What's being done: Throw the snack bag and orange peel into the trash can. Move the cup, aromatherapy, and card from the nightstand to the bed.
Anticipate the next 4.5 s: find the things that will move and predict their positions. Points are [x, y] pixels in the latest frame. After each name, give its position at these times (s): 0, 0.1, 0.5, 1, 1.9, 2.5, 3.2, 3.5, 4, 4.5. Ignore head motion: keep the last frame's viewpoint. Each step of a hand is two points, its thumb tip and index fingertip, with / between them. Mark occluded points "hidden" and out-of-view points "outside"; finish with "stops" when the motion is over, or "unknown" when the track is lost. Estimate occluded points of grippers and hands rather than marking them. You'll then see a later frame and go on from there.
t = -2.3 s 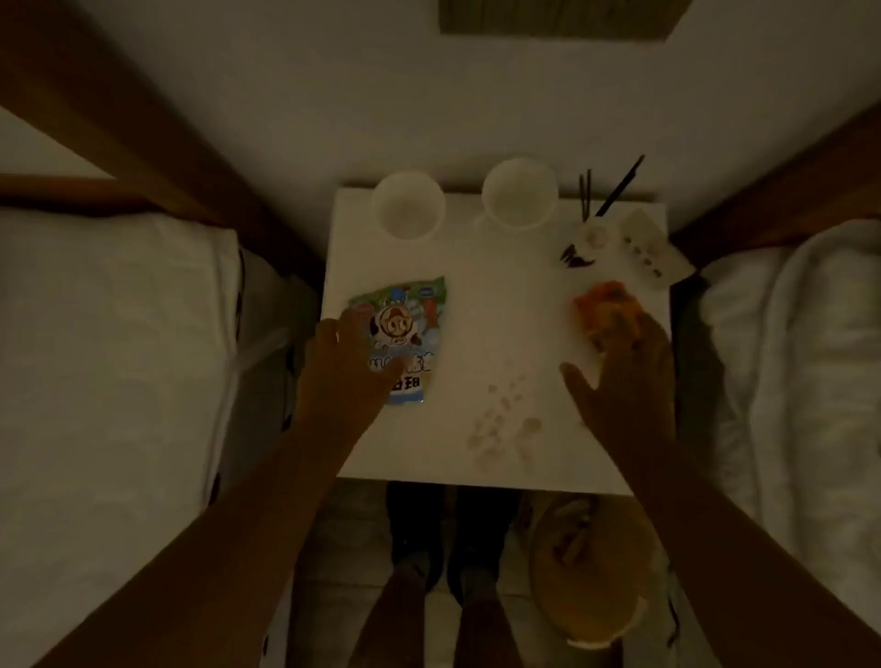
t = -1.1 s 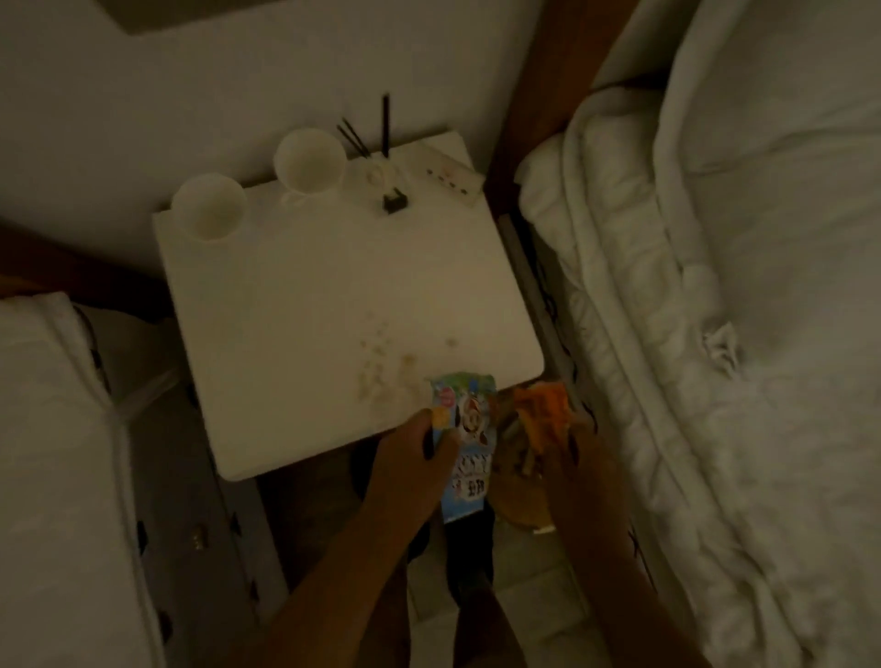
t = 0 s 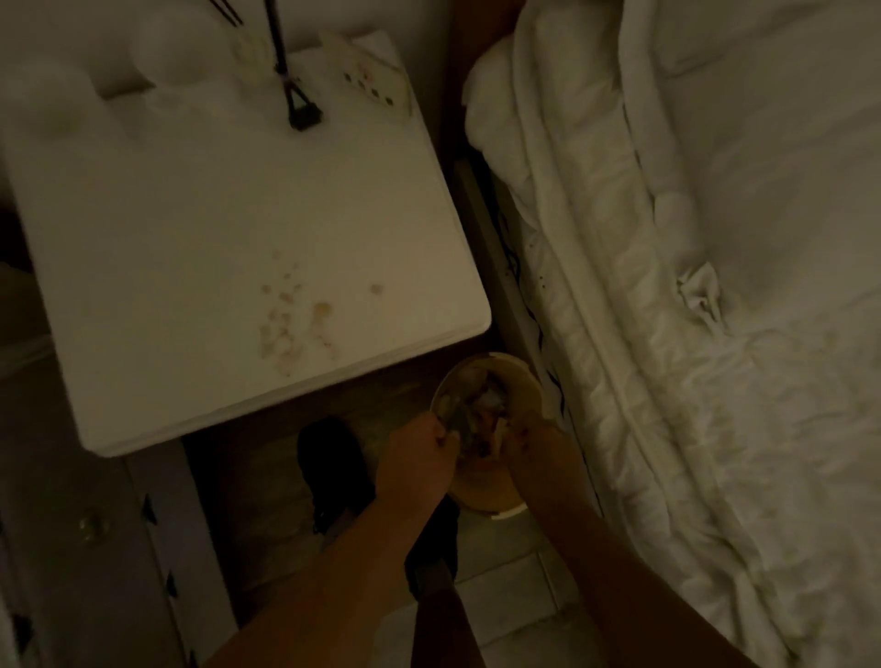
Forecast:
white cup: [51, 103] [51, 103] [51, 103] [51, 103] [17, 244] outside outside outside outside outside
white cup: [183, 55] [183, 55] [183, 55] [183, 55] [83, 151] outside outside outside outside outside
left hand: [451, 429]/[442, 447] [422, 408]/[414, 423] [221, 307]/[211, 314] [50, 165]/outside [74, 255]/outside outside outside outside outside [52, 321]/[48, 301]
right hand: [507, 430]/[510, 435] [489, 407]/[491, 413] [271, 287]/[280, 276] [117, 131]/[112, 25] [73, 208]/[29, 103] outside outside outside outside [222, 260]/[239, 246]

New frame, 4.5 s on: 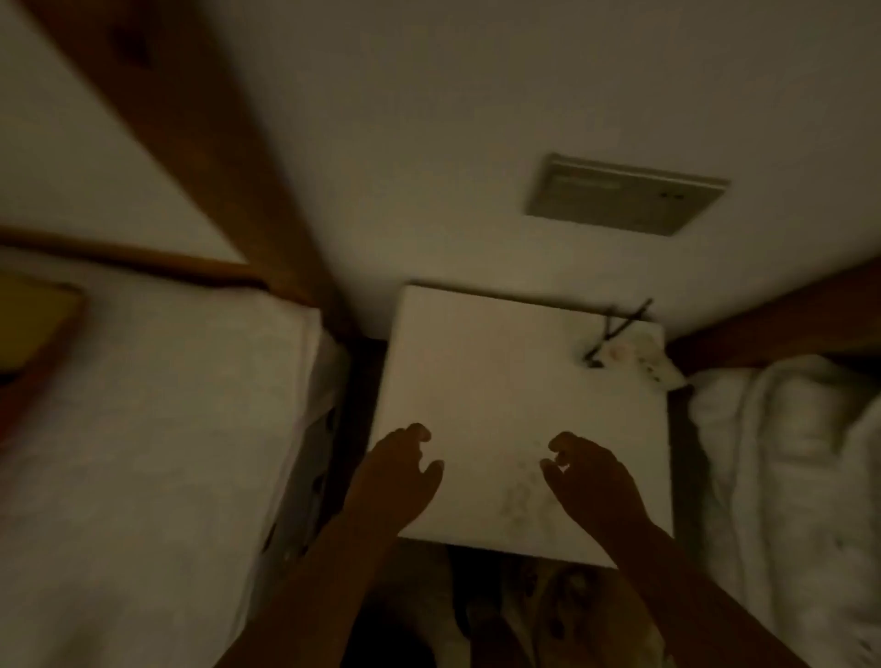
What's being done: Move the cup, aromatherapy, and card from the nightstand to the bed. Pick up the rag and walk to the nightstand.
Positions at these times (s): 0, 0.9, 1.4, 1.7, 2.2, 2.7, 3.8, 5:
aromatherapy reed diffuser with white flower: [606, 353] [603, 355] [503, 360] [327, 414] [80, 561] [111, 564] outside hidden
small printed card: [657, 362] [655, 360] [562, 358] [407, 375] [166, 457] [128, 476] outside hidden
left hand: [440, 458]/[429, 434] [605, 367]/[599, 330] [522, 375]/[491, 348] [360, 419]/[342, 403] [143, 526]/[82, 522] [150, 555]/[111, 559] outside unknown
right hand: [542, 460]/[548, 450] [648, 375]/[664, 347] [569, 369]/[569, 348] [416, 379]/[408, 359] [195, 441]/[181, 436] [160, 454]/[144, 454] outside unknown

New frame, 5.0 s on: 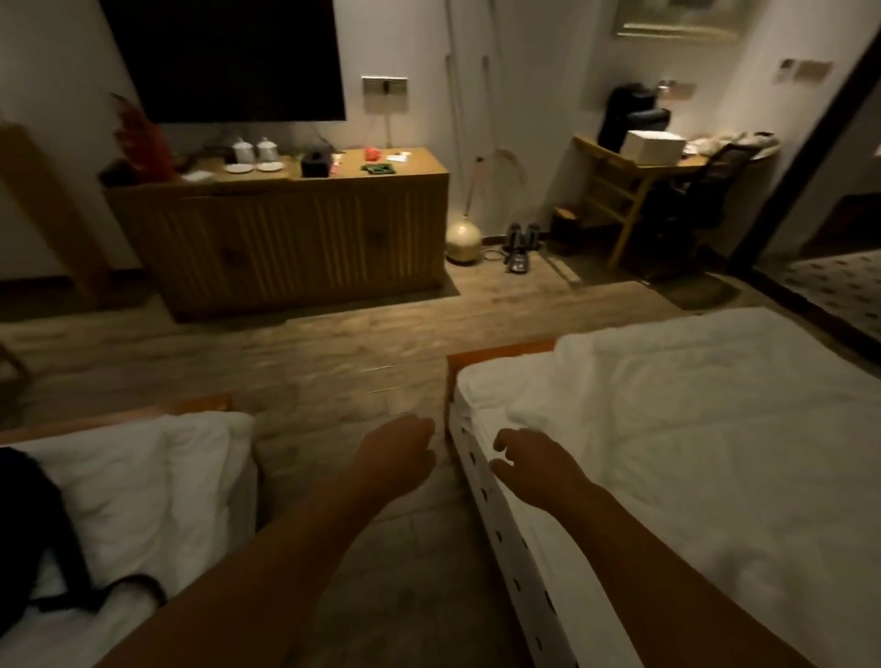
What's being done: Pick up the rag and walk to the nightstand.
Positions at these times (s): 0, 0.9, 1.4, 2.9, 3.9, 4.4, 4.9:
left hand: [435, 445]/[432, 429] [378, 244]/[371, 241] [356, 192]/[353, 191] [369, 162]/[367, 163] [369, 162]/[371, 161] [376, 170]/[373, 174] [375, 166]/[373, 166]
right hand: [493, 458]/[498, 451] [409, 244]/[412, 242] [377, 193]/[382, 192] [383, 161]/[386, 163] [387, 162]/[386, 162] stops

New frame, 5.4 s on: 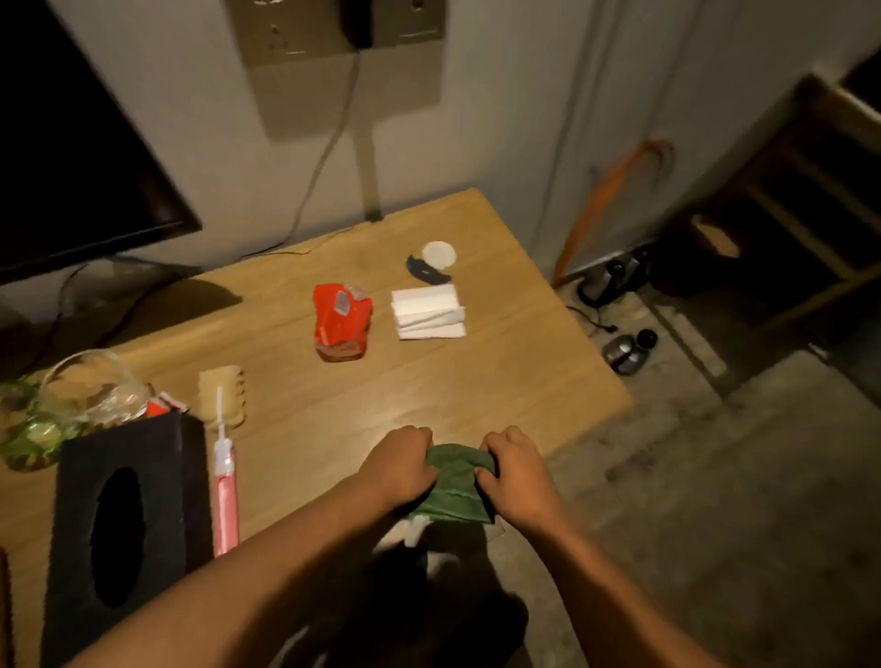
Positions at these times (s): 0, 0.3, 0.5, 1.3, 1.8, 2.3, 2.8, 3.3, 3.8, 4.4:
green rag: [454, 483] outside outside hidden hidden hidden hidden hidden hidden hidden
left hand: [436, 465]/[423, 456] [608, 583]/[596, 563] outside unknown
right hand: [479, 470]/[486, 464] [659, 623]/[674, 630] outside unknown

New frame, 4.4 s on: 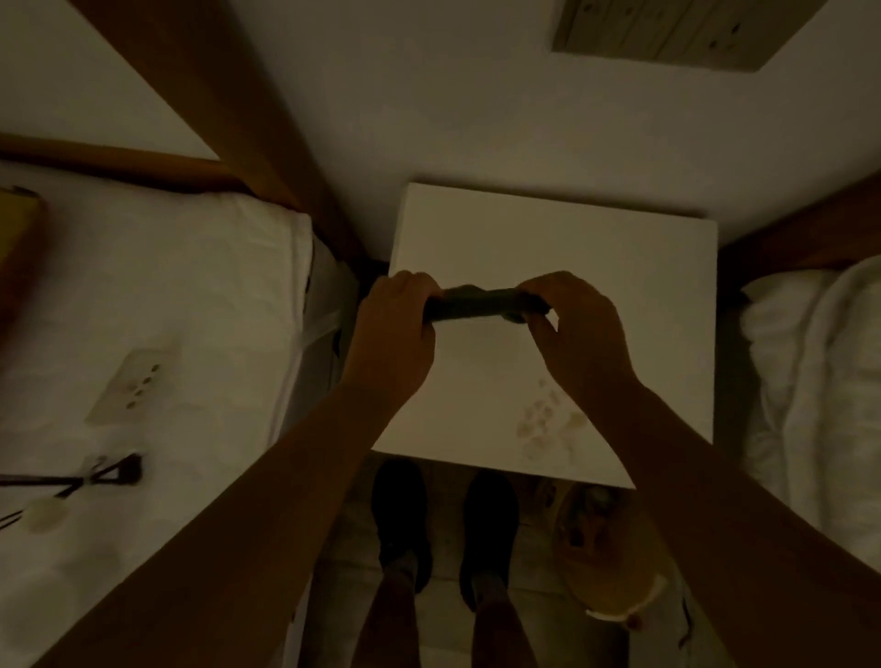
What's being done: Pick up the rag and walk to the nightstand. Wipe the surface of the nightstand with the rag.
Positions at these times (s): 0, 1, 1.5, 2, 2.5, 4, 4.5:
green rag: [482, 304] [455, 391] [629, 328] [553, 402] [493, 439] [522, 433] [638, 363]
left hand: [424, 316]/[433, 301] [426, 328]/[435, 320] [455, 339]/[450, 299] [454, 335]/[451, 297] [452, 332]/[451, 297] [449, 333]/[443, 295] [450, 337]/[442, 294]
right hand: [528, 311]/[521, 294] [425, 400]/[422, 359] [603, 328]/[624, 289] [519, 407]/[540, 364] [462, 451]/[479, 400] [493, 440]/[511, 393] [615, 355]/[650, 323]

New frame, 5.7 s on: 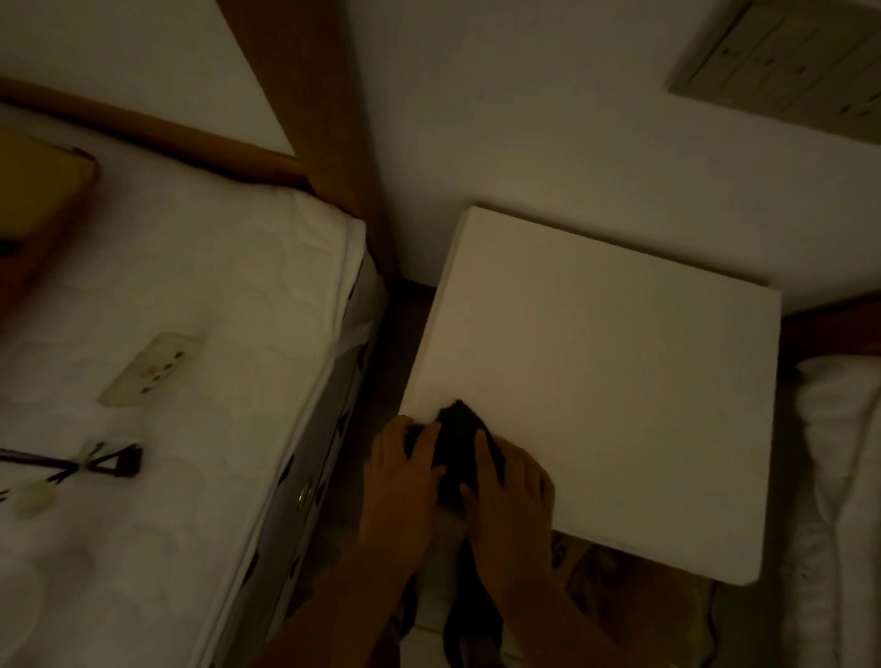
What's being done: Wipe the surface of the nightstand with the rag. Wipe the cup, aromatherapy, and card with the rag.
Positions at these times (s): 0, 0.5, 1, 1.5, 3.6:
green rag: [458, 448] [359, 562] outside outside outside
left hand: [439, 468]/[432, 424] [338, 578]/[335, 557] outside outside outside
right hand: [463, 494]/[485, 442] [360, 591]/[370, 567] outside outside outside

